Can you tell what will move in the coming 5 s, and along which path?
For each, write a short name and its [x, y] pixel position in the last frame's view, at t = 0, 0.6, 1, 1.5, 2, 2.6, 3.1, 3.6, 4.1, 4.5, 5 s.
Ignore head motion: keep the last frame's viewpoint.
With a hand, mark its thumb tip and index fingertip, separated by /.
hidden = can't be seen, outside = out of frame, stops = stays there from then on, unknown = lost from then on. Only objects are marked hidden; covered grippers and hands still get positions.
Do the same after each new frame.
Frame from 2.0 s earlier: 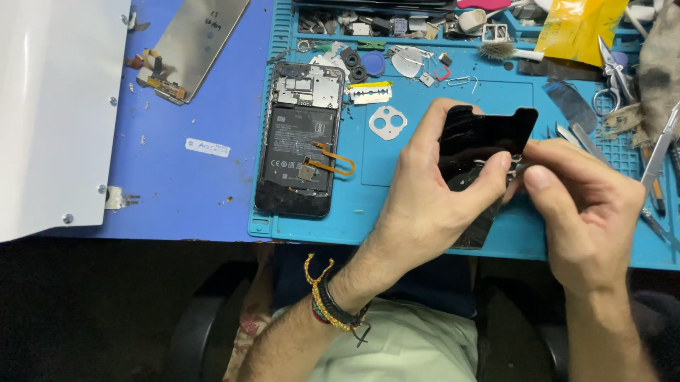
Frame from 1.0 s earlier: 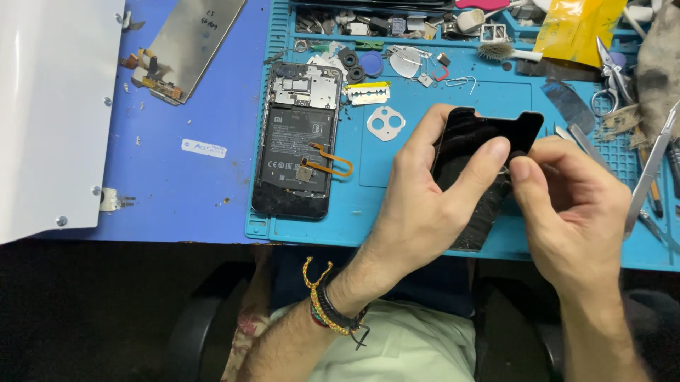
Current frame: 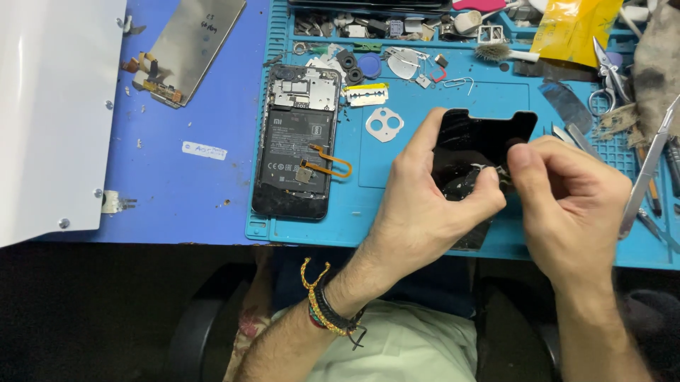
left hand: [492, 173]/[481, 143] [494, 170]/[481, 145] [498, 162]/[483, 137] [500, 161]/[481, 149] [498, 165]/[495, 145] [496, 183]/[482, 140] [479, 167]/[475, 147] [476, 162]/[475, 133] [478, 156]/[478, 147] [461, 181]/[476, 154] [467, 176]/[472, 138]
right hand: [518, 143]/[520, 187] [532, 153]/[523, 192] [511, 176]/[507, 191] [517, 172]/[494, 176] [519, 152]/[514, 184] [506, 152]/[514, 191] [514, 148]/[518, 193] [512, 177]/[493, 163] [491, 174]/[491, 162] [487, 157]/[488, 161] [516, 172]/[488, 149]

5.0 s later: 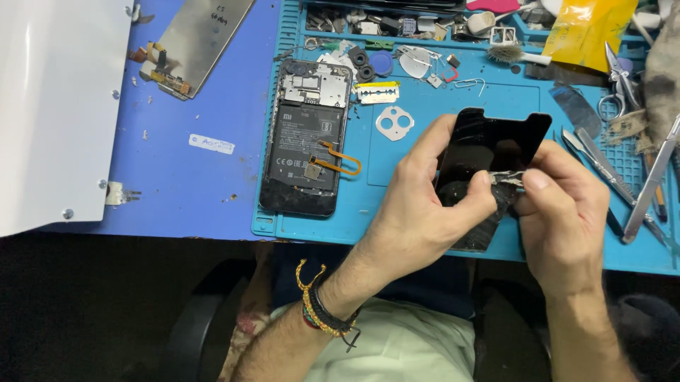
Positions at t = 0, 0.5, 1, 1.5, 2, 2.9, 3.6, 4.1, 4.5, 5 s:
left hand: [483, 178]/[489, 140] [490, 172]/[494, 142] [501, 165]/[494, 153] [490, 176]/[493, 158] [497, 175]/[489, 150] [499, 169]/[489, 165] [492, 177]/[489, 163] [510, 169]/[501, 148] [498, 184]/[493, 137] [505, 179]/[495, 141]
right hand: [531, 174]/[502, 151] [487, 193]/[494, 158] [508, 175]/[491, 147] [502, 172]/[507, 179] [522, 168]/[518, 191] [509, 178]/[507, 184] [522, 178]/[508, 187] [528, 169]/[529, 207] [521, 165]/[523, 182] [545, 178]/[519, 180]

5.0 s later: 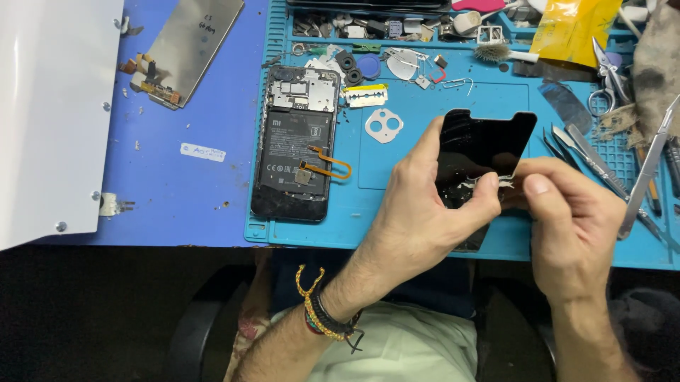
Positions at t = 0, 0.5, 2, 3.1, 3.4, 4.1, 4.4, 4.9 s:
left hand: [491, 179]/[480, 141] [505, 170]/[478, 151] [482, 176]/[475, 150] [471, 173]/[439, 190] [464, 184]/[460, 171] [480, 189]/[469, 180] [463, 187]/[447, 186] [442, 161]/[434, 191]
right hand: [534, 176]/[508, 179] [518, 186]/[511, 187] [519, 182]/[525, 169] [502, 181]/[484, 173] [492, 170]/[478, 167] [483, 180]/[475, 156] [493, 184]/[485, 153] [454, 191]/[477, 136]

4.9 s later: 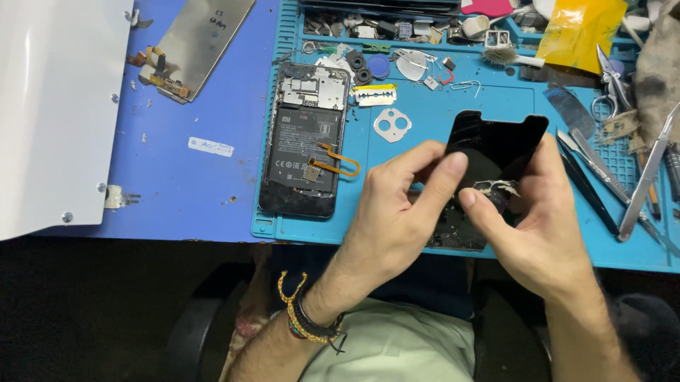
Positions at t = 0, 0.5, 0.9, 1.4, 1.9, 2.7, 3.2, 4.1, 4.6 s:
left hand: [458, 160]/[447, 190] [477, 174]/[463, 190] [480, 186]/[465, 178] [485, 181]/[459, 187] [494, 179]/[475, 176] [486, 189]/[480, 169] [490, 183]/[477, 171] [494, 201]/[481, 180] [496, 186]/[491, 158]
right hand: [465, 191]/[489, 138] [472, 192]/[484, 137] [510, 188]/[497, 151] [508, 192]/[482, 145] [500, 190]/[484, 141] [531, 184]/[502, 184] [500, 199]/[496, 181] [507, 181]/[502, 201] [512, 173]/[516, 200]

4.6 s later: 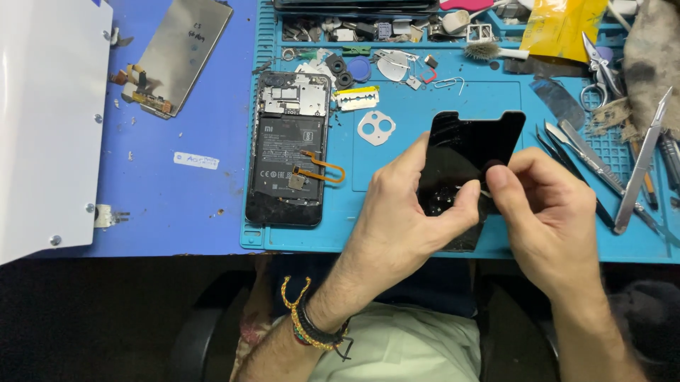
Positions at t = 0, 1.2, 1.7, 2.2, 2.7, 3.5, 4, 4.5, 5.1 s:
left hand: [473, 186]/[468, 157] [476, 189]/[470, 161] [479, 187]/[460, 190] [485, 187]/[474, 184] [495, 186]/[489, 155] [482, 186]/[481, 184] [482, 190]/[479, 179] [480, 193]/[469, 181] [480, 190]/[468, 181]
right hand: [494, 169]/[500, 197] [502, 169]/[505, 182] [518, 183]/[508, 180] [502, 197]/[502, 179] [501, 185]/[502, 194] [498, 194]/[501, 194] [495, 193]/[499, 192] [497, 186]/[503, 190] [494, 192]/[498, 190]

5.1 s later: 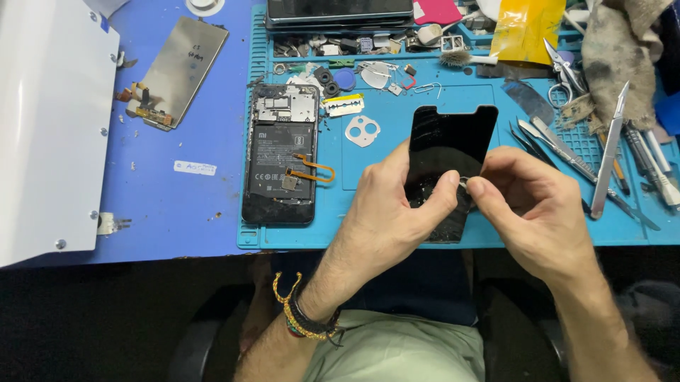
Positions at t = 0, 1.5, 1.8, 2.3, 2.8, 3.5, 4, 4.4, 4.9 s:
right hand: [472, 184]/[475, 182] [470, 175]/[482, 200] [487, 189]/[477, 193] [476, 191]/[477, 193] [478, 192]/[477, 186] [504, 178]/[475, 186] [498, 182]/[478, 190] [473, 188]/[476, 194] [474, 183]/[475, 189]

